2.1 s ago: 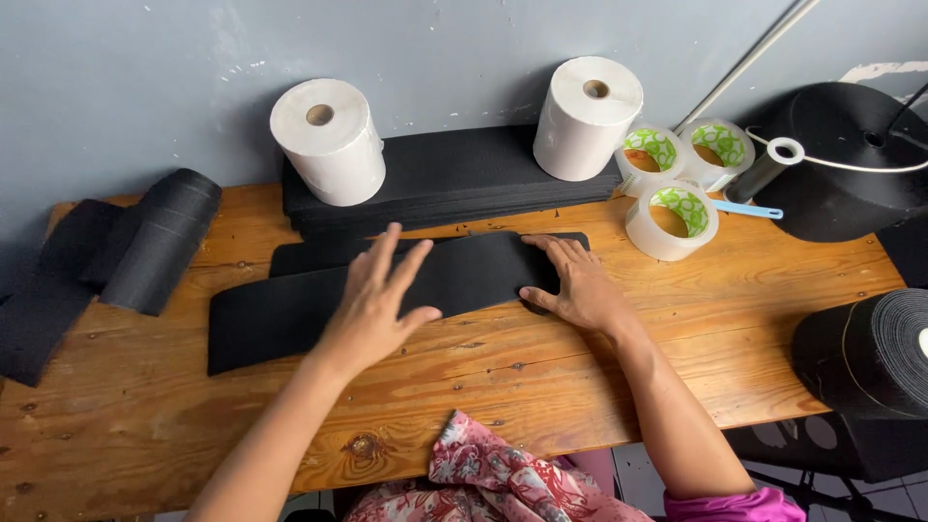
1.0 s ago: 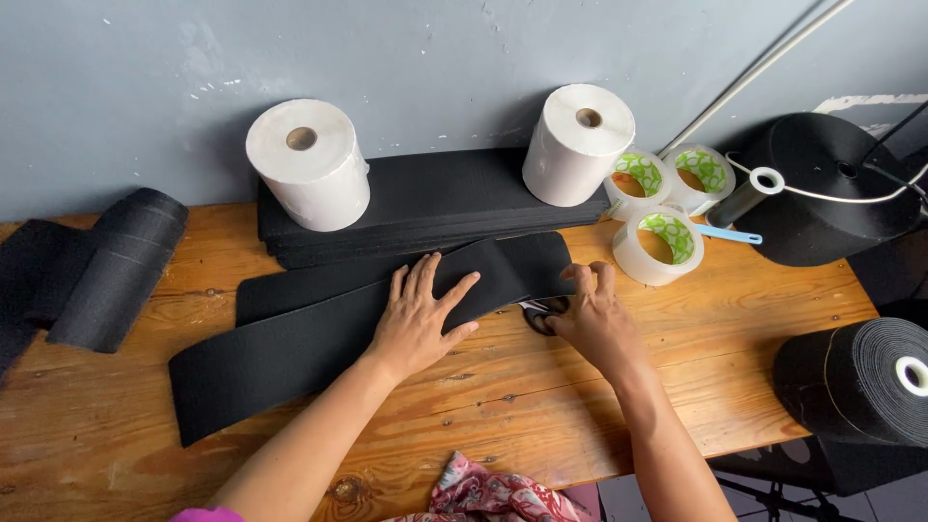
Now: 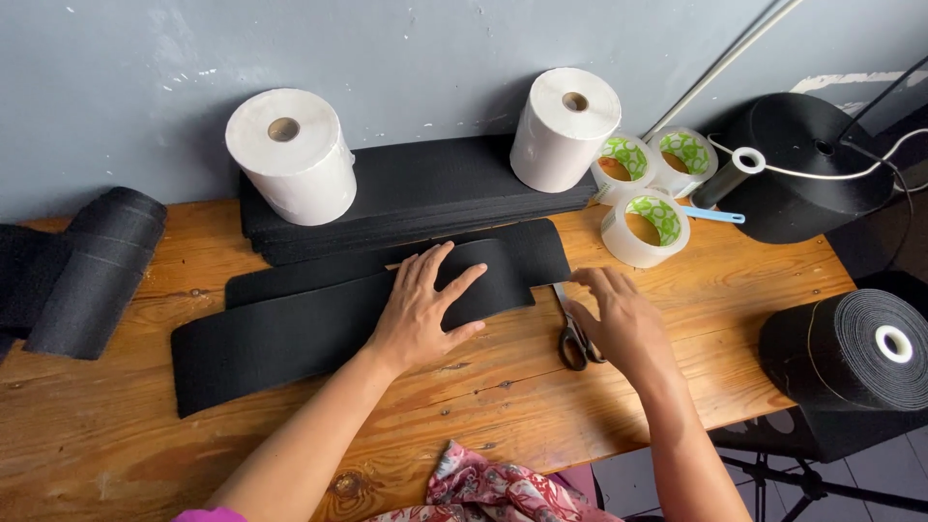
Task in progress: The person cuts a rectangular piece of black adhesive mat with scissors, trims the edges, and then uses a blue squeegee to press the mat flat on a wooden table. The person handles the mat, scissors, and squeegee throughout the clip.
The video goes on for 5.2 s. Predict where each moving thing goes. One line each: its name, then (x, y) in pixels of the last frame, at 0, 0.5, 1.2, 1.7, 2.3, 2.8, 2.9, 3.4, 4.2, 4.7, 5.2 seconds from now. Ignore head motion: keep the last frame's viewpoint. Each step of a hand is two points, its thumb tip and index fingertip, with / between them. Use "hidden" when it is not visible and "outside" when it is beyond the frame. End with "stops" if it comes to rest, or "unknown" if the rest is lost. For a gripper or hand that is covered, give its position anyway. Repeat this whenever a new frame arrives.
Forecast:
light blue brush (squeegee): (705, 213) (705, 213) (705, 213) (701, 214) (683, 245) (566, 276) (533, 269) (502, 262) (489, 267) (518, 240) (495, 256)
left hand: (483, 326)/(483, 266) (484, 330)/(483, 268) (478, 332)/(477, 286) (478, 333)/(477, 286) (477, 334)/(473, 291) (475, 334)/(473, 293) (474, 334)/(474, 291) (477, 328)/(477, 284) (465, 314)/(464, 279) stops
right hand: (568, 307)/(573, 281) (544, 286)/(523, 266) (638, 244)/(660, 230) (686, 237)/(684, 210) (681, 264)/(692, 264) (579, 294)/(584, 277) (541, 282)/(542, 267) (504, 277)/(516, 256) (497, 267)/(498, 258) (528, 243)/(537, 236) (505, 258)/(512, 249)

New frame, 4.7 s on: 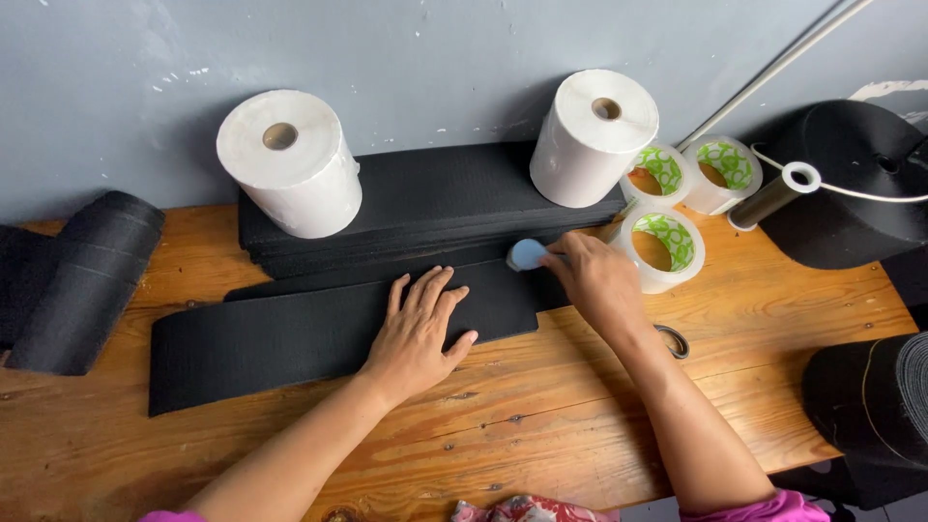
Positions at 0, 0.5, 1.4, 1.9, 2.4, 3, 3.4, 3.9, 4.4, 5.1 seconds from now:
light blue brush (squeegee): (532, 255) (506, 271) (541, 255) (516, 298) (548, 260) (514, 278) (525, 269) (510, 278) (509, 277) (502, 280)
right hand: (543, 258)/(553, 251) (517, 274)/(525, 264) (553, 261)/(564, 254) (525, 299)/(537, 289) (557, 266)/(573, 259) (525, 284)/(539, 277) (536, 273)/(551, 268) (520, 284)/(534, 275) (521, 281)/(532, 275) (513, 283)/(525, 278)

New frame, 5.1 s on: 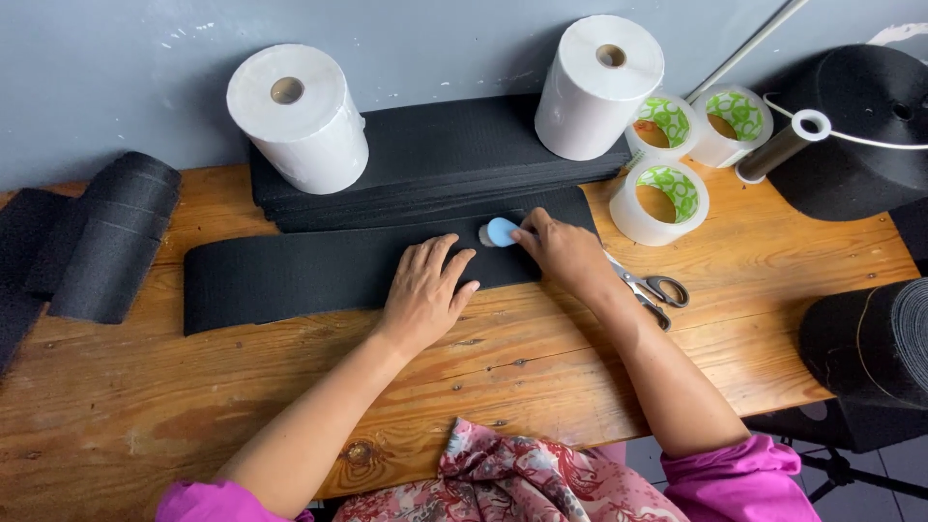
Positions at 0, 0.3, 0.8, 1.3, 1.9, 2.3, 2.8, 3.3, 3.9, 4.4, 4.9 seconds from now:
light blue brush (squeegee): (506, 232) (503, 235) (503, 240) (514, 230) (514, 241) (511, 244) (514, 269) (536, 265) (538, 217) (530, 205) (506, 214)
left hand: (474, 284)/(470, 253) (474, 285)/(473, 255) (480, 293)/(474, 259) (481, 293)/(473, 259) (475, 313)/(477, 260) (474, 320)/(475, 267) (475, 322)/(476, 268) (474, 322)/(475, 268) (474, 322)/(475, 270) (475, 321)/(475, 267) (465, 301)/(472, 255)
right hand: (518, 236)/(529, 231) (515, 238)/(528, 234) (510, 240)/(529, 238) (523, 232)/(532, 222) (504, 240)/(506, 219) (503, 249)/(510, 225) (502, 269)/(513, 251) (522, 268)/(531, 253) (536, 219)/(545, 203) (529, 211)/(538, 190) (505, 222)/(513, 200)

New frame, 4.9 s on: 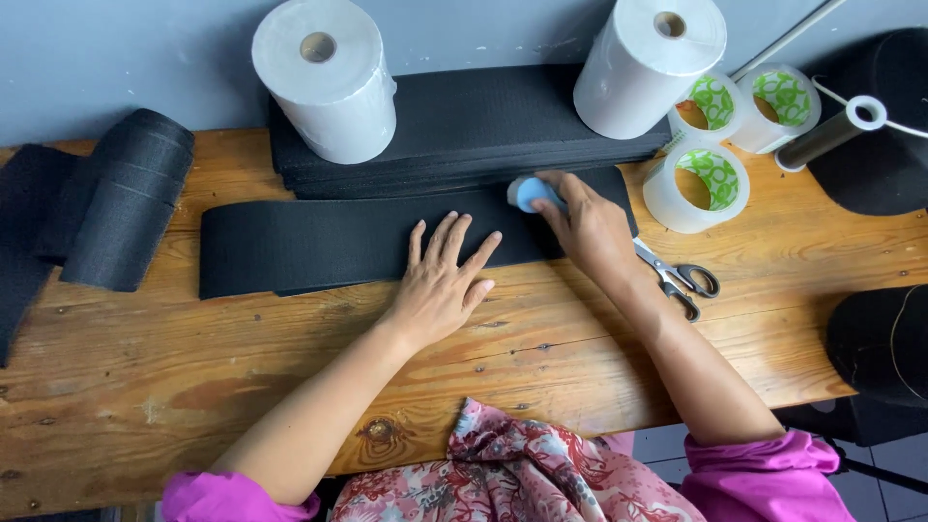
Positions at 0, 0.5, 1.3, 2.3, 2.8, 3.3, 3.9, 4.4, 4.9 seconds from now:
long black mat strip: (384, 239) (384, 246) (416, 236) (419, 235) (422, 236) (424, 238) stops
light blue brush (squeegee): (536, 194) (531, 186) (514, 199) (514, 196) (505, 205) (505, 209) (502, 216) (527, 203) (558, 192)
left hand: (488, 283)/(498, 235) (488, 291)/(490, 241) (500, 313)/(507, 257) stops
right hand: (534, 203)/(545, 179) (530, 192)/(538, 170) (509, 206)/(515, 180) (512, 203)/(517, 179) (502, 212)/(505, 184) (498, 216)/(505, 188) (501, 222)/(497, 197) (517, 209)/(526, 186) (550, 197)/(563, 177)

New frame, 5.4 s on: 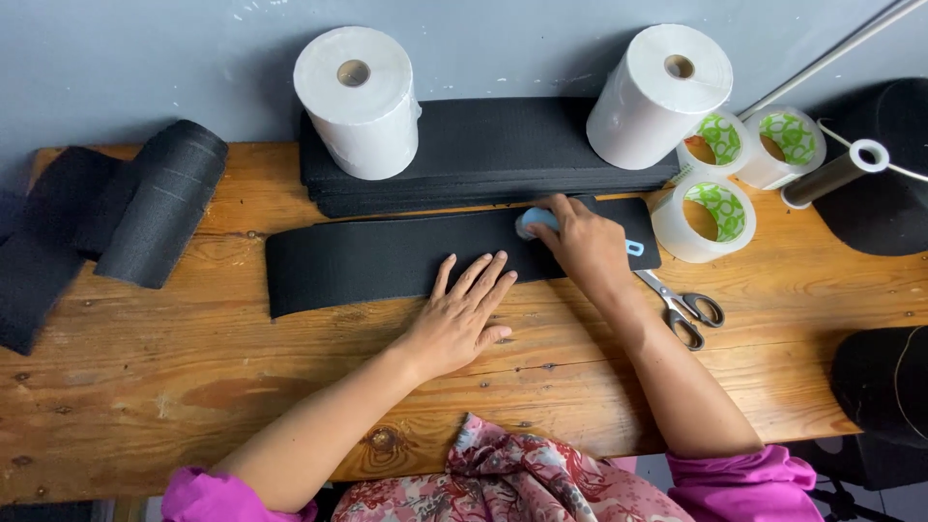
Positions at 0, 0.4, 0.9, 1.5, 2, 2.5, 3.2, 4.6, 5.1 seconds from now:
long black mat strip: (447, 255) (457, 254) (461, 255) (468, 256) (482, 257) (493, 259) stops
light blue brush (squeegee): (542, 222) (513, 230) (509, 224) (533, 220) (462, 255) (459, 239) (494, 223) (475, 258) (472, 258)
left hand: (512, 333)/(515, 278) (520, 352)/(522, 289) (533, 380)/(533, 297) (519, 368)/(507, 289) (523, 376)/(514, 294) (526, 381)/(519, 296) (526, 383)/(518, 295) (528, 381)/(512, 294) (527, 380)/(511, 292)
right hand: (535, 228)/(544, 207) (522, 232)/(517, 215) (512, 231)/(513, 212) (535, 228)/(541, 208) (460, 259)/(455, 239) (459, 243)/(452, 221) (501, 228)/(493, 209) (474, 263)/(466, 246) (471, 262)/(463, 246)

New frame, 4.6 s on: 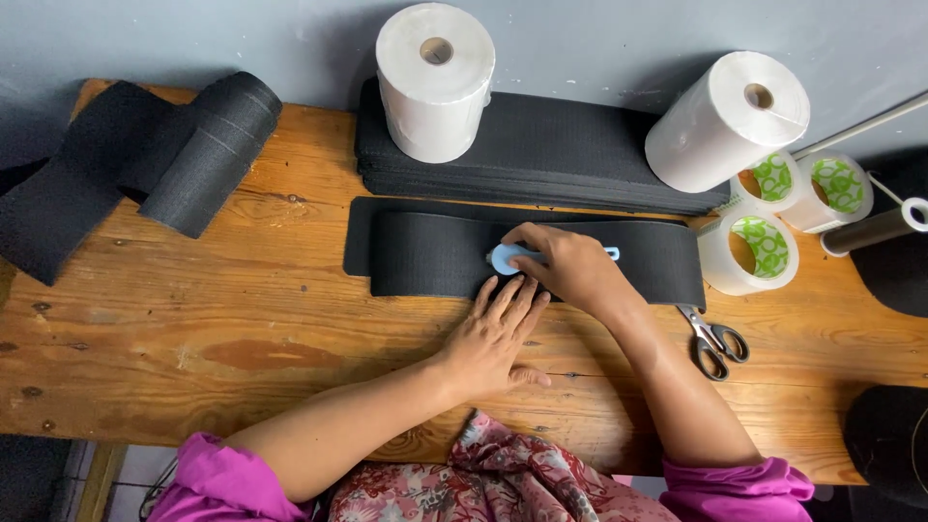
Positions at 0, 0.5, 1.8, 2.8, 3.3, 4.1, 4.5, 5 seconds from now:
light blue brush (squeegee): (516, 257) (513, 256) (512, 251) (546, 225) (553, 224) (537, 232) (443, 246) (441, 280)
left hand: (551, 388)/(546, 298) (550, 386)/(545, 297) (551, 385)/(543, 298) (550, 386)/(545, 298) (549, 386)/(545, 298) (552, 386)/(551, 300) (549, 383)/(538, 312) (547, 385)/(532, 320)
right hand: (514, 262)/(508, 244) (512, 261)/(505, 243) (512, 254)/(508, 233) (550, 228)/(551, 210) (555, 227)/(557, 209) (537, 241)/(535, 218) (445, 249)/(436, 226) (442, 286)/(434, 266)

